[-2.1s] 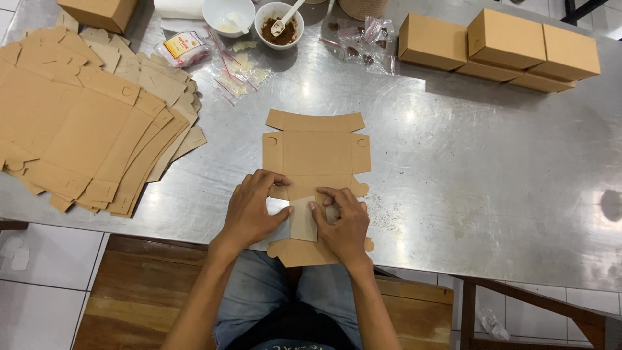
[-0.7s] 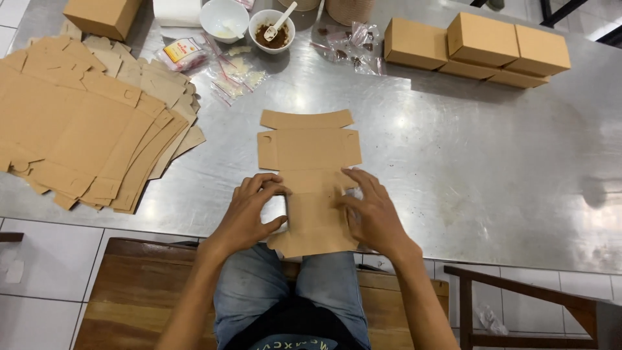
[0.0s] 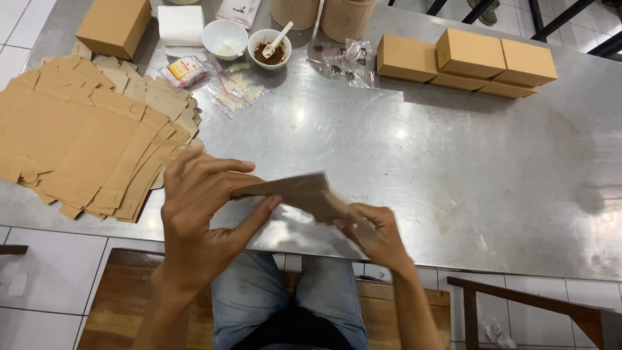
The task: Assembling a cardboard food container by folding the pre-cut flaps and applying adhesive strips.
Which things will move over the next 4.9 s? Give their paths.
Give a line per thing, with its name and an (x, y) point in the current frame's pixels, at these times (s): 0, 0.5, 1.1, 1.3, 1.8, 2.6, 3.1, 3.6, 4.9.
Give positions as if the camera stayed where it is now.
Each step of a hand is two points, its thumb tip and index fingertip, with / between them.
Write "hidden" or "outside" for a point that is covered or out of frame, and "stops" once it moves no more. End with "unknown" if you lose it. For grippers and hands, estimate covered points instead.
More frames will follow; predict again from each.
pre-cut cardboard box blank: (296, 192) (292, 199) (278, 194) (273, 194) stops
left hand: (278, 196)/(263, 191) (305, 163)/(286, 160) (316, 211)/(324, 167) (316, 233)/(322, 173) (301, 231)/(318, 170) (316, 224)/(322, 180) (316, 223)/(321, 176) (321, 211)/(321, 176) (322, 208)/(324, 174)
right hand: (334, 226)/(335, 211) (358, 226)/(353, 205) (349, 217)/(355, 202) (342, 215)/(344, 197) (318, 224)/(317, 207) (322, 223)/(349, 174) (326, 195)/(352, 154) (329, 175)/(351, 142) (324, 223)/(349, 182)

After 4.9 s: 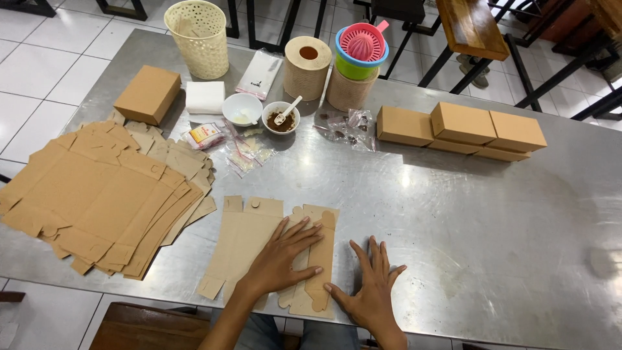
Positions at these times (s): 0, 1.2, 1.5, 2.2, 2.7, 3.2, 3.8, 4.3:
pre-cut cardboard box blank: (271, 255) (270, 257) (270, 256) (271, 256) (285, 256) (300, 250) (278, 266) (268, 267)
left hand: (323, 270)/(326, 235) (322, 271)/(325, 235) (322, 271)/(324, 235) (322, 265)/(316, 224) (319, 273)/(331, 254) (307, 302)/(312, 272) (306, 333)/(306, 322) (325, 289)/(325, 246)
right hand: (326, 285)/(351, 243) (331, 231)/(352, 204) (330, 242)/(352, 210) (325, 274)/(342, 244) (351, 249)/(347, 237) (368, 262)/(355, 268) (353, 279)/(342, 272) (328, 276)/(333, 243)

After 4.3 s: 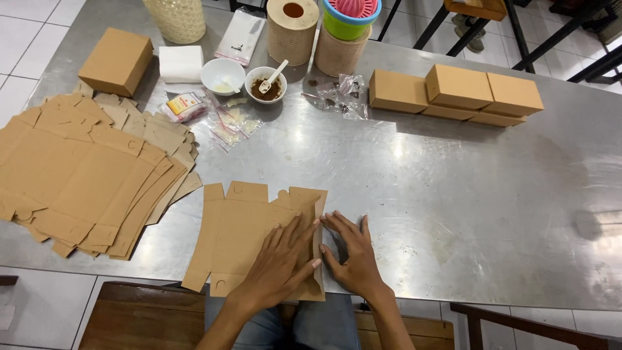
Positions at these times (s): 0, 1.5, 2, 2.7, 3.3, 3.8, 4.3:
left hand: (319, 260)/(319, 219) (304, 260)/(302, 221) (303, 260)/(302, 222) (304, 260)/(302, 222) (301, 259)/(301, 223) (302, 260)/(301, 224) (278, 274)/(281, 246)
right hand: (322, 247)/(327, 215) (321, 240)/(340, 197) (318, 260)/(336, 211) (321, 217)/(339, 183) (320, 237)/(338, 202) (317, 258)/(333, 216) (320, 226)/(329, 197)

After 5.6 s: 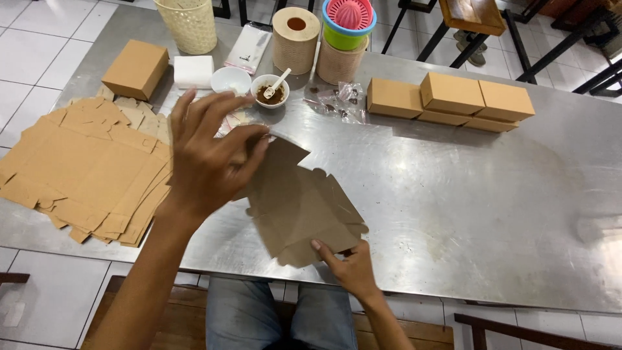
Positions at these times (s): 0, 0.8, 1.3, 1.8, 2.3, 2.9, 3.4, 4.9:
pre-cut cardboard box blank: (284, 192) (301, 200) (300, 197) (299, 197) (298, 198) (298, 200) (290, 200) (292, 197)
left hand: (267, 137)/(265, 131) (323, 228)/(318, 206) (334, 241)/(317, 207) (334, 241)/(317, 207) (333, 242)/(317, 206) (269, 253)/(281, 227) (263, 263)/(272, 225) (292, 264)/(280, 215)
right hand: (314, 244)/(321, 238) (351, 253)/(351, 241) (351, 247)/(349, 238) (344, 232)/(349, 230) (352, 246)/(349, 230) (347, 241)/(349, 229) (311, 243)/(311, 232) (294, 247)/(303, 235)

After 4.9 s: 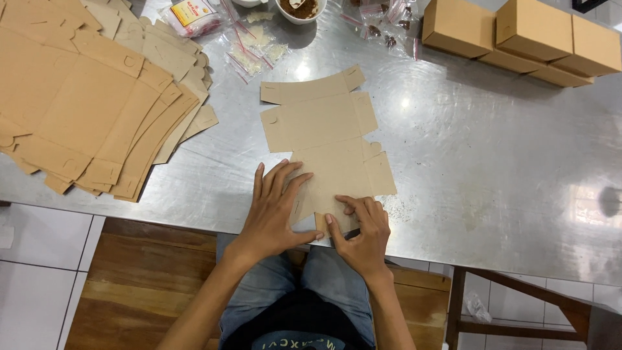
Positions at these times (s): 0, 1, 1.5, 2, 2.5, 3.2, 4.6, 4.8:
pre-cut cardboard box blank: (328, 156) (328, 156) (329, 156) (329, 157) (330, 156) (330, 154) (329, 198) (326, 197)
left hand: (324, 234)/(312, 176) (320, 227)/(314, 180) (322, 231)/(315, 182) (319, 216)/(313, 181) (323, 240)/(326, 206) (345, 236)/(325, 234) (394, 276)/(390, 255) (355, 234)/(364, 213)
right hand: (326, 214)/(337, 201) (329, 214)/(337, 202) (330, 214)/(337, 201) (334, 211)/(338, 202) (345, 217)/(345, 208) (385, 236)/(385, 227) (415, 182)/(411, 185) (412, 186)/(411, 183)

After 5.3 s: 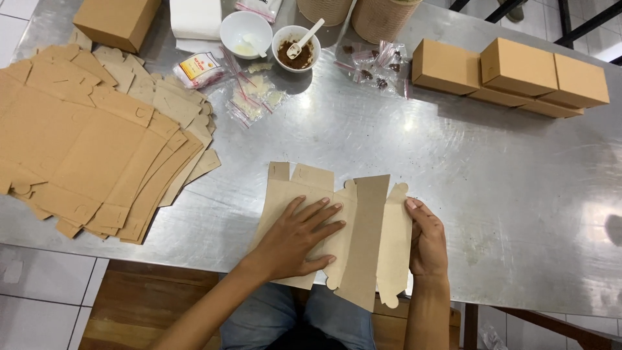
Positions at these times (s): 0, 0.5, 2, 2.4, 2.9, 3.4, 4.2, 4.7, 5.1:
pre-cut cardboard box blank: (328, 233) (330, 232) (336, 229) (329, 229) (315, 221) (314, 224) (308, 226) stops
left hand: (333, 260)/(344, 225) (344, 264)/(351, 214) (376, 281)/(359, 198) (357, 277)/(356, 197) (340, 242)/(349, 186) (335, 251)/(342, 190) (288, 218)/(297, 186) (307, 197)/(299, 172) (303, 194)/(306, 175)
right hand: (414, 207)/(405, 202) (397, 202)/(385, 197) (399, 232)/(394, 206) (382, 234)/(371, 213) (347, 229)/(339, 210) (333, 239)/(335, 207) (325, 246)/(329, 213) (332, 247)/(333, 219) (328, 242)/(330, 217)

